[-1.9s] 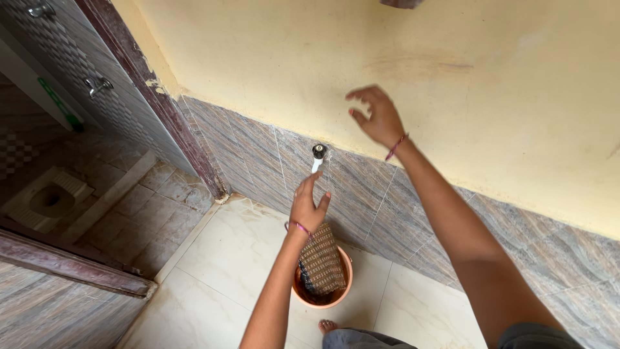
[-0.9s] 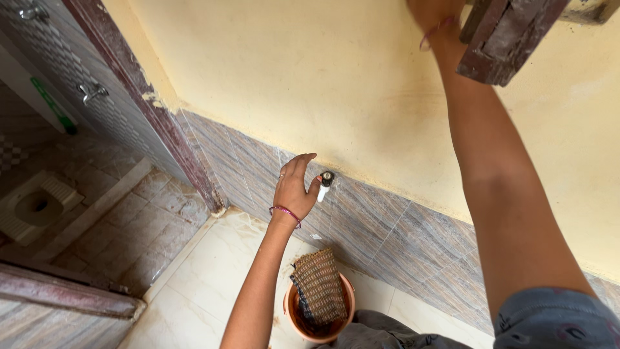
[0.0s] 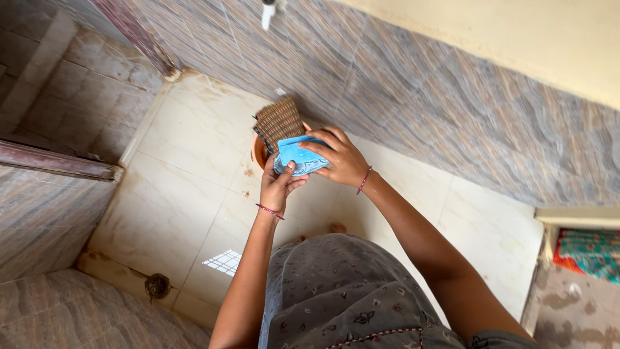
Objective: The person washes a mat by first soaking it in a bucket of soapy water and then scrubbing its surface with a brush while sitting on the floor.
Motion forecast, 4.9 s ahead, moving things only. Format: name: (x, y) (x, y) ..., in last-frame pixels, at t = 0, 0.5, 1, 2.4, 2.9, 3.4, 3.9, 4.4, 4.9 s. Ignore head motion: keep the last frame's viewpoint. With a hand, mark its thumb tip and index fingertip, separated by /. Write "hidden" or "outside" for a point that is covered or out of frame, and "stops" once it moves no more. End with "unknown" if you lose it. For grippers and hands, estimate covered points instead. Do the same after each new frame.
blue soap bar: (297, 151) (324, 188) (339, 199) (341, 232) (341, 249) (356, 232) (358, 232) (393, 244) (429, 238)
oval blue patterned scrub brush: (302, 166) (324, 202) (336, 211) (338, 245) (340, 264) (355, 249) (361, 250) (396, 262) (430, 254)
left hand: (292, 161)/(289, 150) (323, 201)/(315, 186) (336, 211)/(328, 193) (335, 243)/(329, 225) (335, 261)/(328, 244) (350, 246)/(342, 227) (355, 251)/(343, 231) (361, 294)/(349, 279) (380, 324)/(374, 316)
right hand: (312, 171)/(301, 143) (335, 204)/(324, 175) (347, 215)/(336, 187) (349, 250)/(338, 221) (349, 277)/(339, 241) (366, 263)/(354, 227) (372, 257)/(348, 229) (411, 274)/(382, 242) (446, 266)/(417, 233)

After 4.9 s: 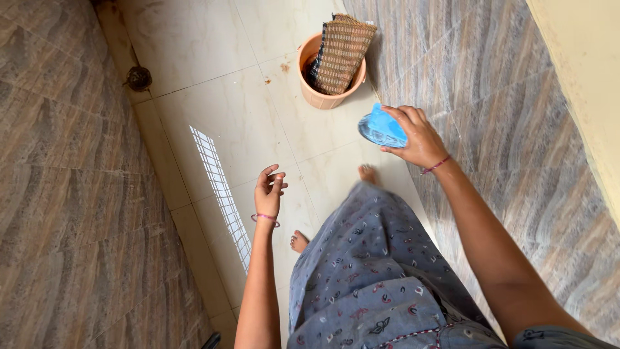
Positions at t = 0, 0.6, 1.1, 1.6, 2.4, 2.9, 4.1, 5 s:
orange plastic bucket: (331, 71) (331, 71) (331, 71) (331, 71) (331, 71) (253, 11) (197, 143) (182, 173)
brown woven mat: (341, 55) (341, 55) (341, 55) (341, 55) (341, 55) outside (196, 119) (193, 173)
blue soap bar: (387, 122) (335, 122) (318, 101) (318, 91) (286, 89) stops
oval blue patterned scrub brush: (381, 134) (333, 127) (317, 107) (316, 97) (288, 93) stops
left hand: (280, 176)/(277, 167) (300, 167)/(299, 162) (352, 215)/(360, 206) (346, 194)/(349, 186) (287, 95)/(282, 89) (255, 121)/(252, 117) (203, 184)/(197, 189) (201, 184)/(169, 194)
right hand: (381, 154)/(383, 108) (341, 146)/(336, 119) (324, 124)/(319, 99) (322, 114)/(316, 89) (288, 9)/(294, 7) (270, 37)/(268, 38) (241, 190)/(233, 180) (230, 157)/(197, 148)

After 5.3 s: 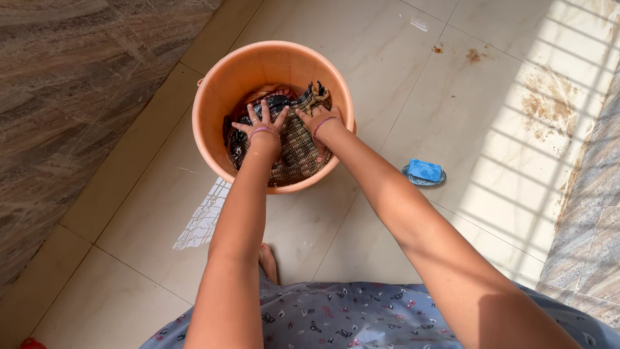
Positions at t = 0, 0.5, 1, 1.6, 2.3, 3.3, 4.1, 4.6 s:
left hand: (278, 157)/(287, 104) (271, 142)/(287, 115) (268, 138)/(282, 110) (272, 128)/(271, 109) (272, 119)/(274, 115) (271, 114)/(274, 108) (282, 151)/(282, 114) (270, 120)/(266, 105)
right hand: (321, 163)/(295, 107) (306, 151)/(303, 128) (296, 178)/(296, 147) (293, 149)/(287, 132) (311, 145)/(309, 132) (303, 100)/(301, 101) (314, 167)/(300, 137) (304, 125)/(296, 122)

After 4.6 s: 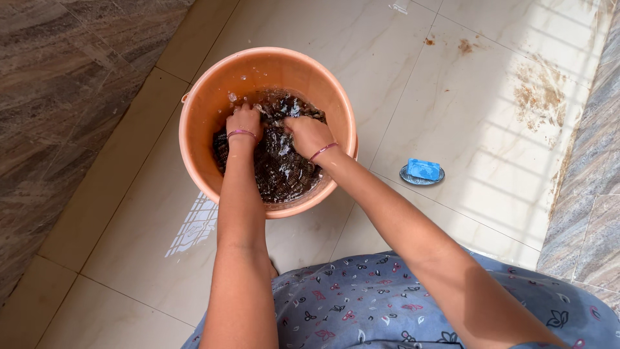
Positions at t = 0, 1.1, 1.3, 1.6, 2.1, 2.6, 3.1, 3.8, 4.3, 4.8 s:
left hand: (260, 125)/(255, 110) (281, 148)/(277, 137) (276, 110)/(272, 110) (278, 126)/(261, 102) (270, 165)/(265, 142) (265, 118)/(261, 105) (268, 153)/(265, 142) (269, 159)/(266, 144) (291, 152)/(267, 139) (284, 146)/(271, 132)
right hand: (297, 132)/(289, 129) (300, 145)/(297, 126) (294, 124)/(285, 92) (287, 135)/(288, 100) (305, 179)/(293, 146) (294, 128)/(290, 86) (310, 186)/(294, 151) (310, 178)/(293, 145) (314, 179)/(293, 146) (310, 177)/(290, 141)

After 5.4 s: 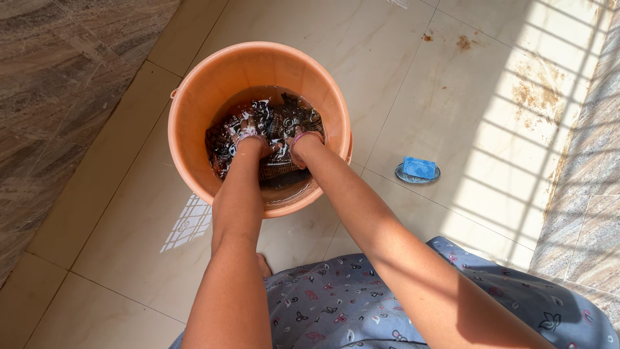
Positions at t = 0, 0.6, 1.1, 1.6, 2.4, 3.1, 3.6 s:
left hand: (279, 146)/(264, 140) (259, 116)/(260, 108) (255, 110)/(253, 102) (264, 146)/(261, 139) (258, 133)/(258, 125) (266, 142)/(263, 115) (263, 143)/(272, 121)
right hand: (302, 168)/(285, 137) (304, 155)/(286, 119) (301, 144)/(286, 110) (307, 168)/(290, 144) (298, 159)/(292, 141) (300, 160)/(298, 146) (291, 155)/(289, 150)

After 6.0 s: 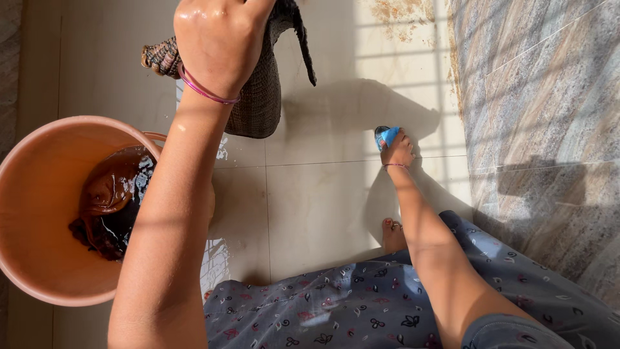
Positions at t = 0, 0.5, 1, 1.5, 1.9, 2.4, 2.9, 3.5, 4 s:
brown woven mat: hidden (273, 173) (268, 183) (272, 183) (269, 188) (271, 196) (273, 191) (281, 189) (279, 187)
blue soap bar: (387, 138) (329, 154) (316, 175) (325, 148) (291, 185) (296, 195) (303, 206) (297, 221) (300, 219)
right hand: (382, 144)/(403, 129) (325, 135)/(319, 147) (308, 150)/(304, 166) (312, 145)/(316, 141) (289, 198)/(293, 172) (310, 201)/(292, 186) (316, 220)/(299, 201) (310, 229)/(290, 216) (310, 227)/(291, 212)

